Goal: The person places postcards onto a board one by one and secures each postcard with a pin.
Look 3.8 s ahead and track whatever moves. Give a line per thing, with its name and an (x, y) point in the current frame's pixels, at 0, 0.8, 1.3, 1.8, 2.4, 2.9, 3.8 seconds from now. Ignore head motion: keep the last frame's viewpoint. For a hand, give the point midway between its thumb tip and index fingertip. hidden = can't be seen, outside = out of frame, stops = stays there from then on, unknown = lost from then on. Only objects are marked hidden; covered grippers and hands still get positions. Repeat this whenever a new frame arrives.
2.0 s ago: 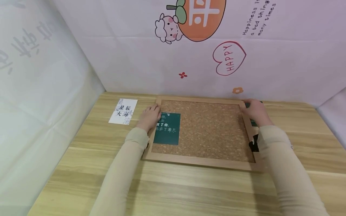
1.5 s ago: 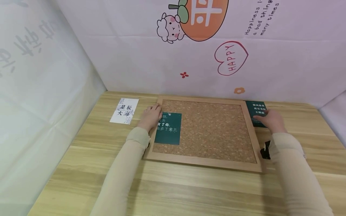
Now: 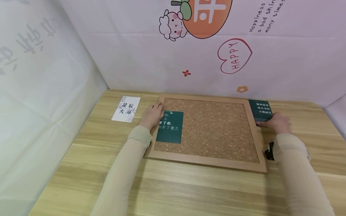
dark green postcard with three lines of white text: (262, 112) (263, 112) (275, 110) (259, 109) (239, 107) (216, 117) (203, 127)
right hand: (272, 121) (273, 117) (283, 110) unknown

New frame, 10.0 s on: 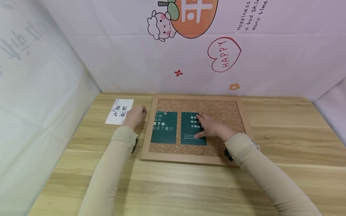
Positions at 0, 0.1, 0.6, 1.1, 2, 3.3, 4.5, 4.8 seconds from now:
small push pin: (145, 112) (145, 110) (160, 102) (175, 103) (189, 110) (193, 113) stops
left hand: (150, 113) (151, 111) (163, 104) (178, 102) (193, 109) (196, 112) stops

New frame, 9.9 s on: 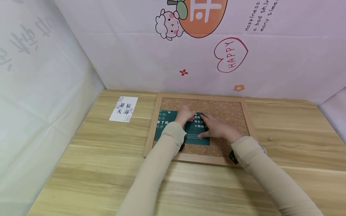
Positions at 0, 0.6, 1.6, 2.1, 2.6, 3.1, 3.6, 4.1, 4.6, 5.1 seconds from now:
left hand: (198, 113) (199, 115) (190, 105) (172, 96) (157, 93) (140, 92) (125, 98) (118, 105) (121, 110) (122, 112)
right hand: (203, 125) (202, 125) (212, 121) (235, 112) (247, 113) (248, 116) stops

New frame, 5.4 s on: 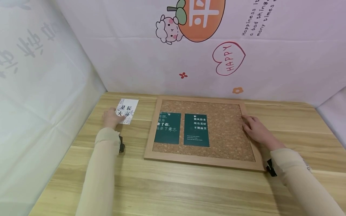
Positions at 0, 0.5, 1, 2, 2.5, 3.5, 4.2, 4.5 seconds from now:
white postcard with black characters: (124, 112) (124, 111) (123, 110) (132, 101) (142, 98) (172, 99) (204, 110) (211, 115)
left hand: (123, 114) (122, 113) (125, 111) (129, 98) (139, 95) (170, 97) (199, 107) (207, 112)

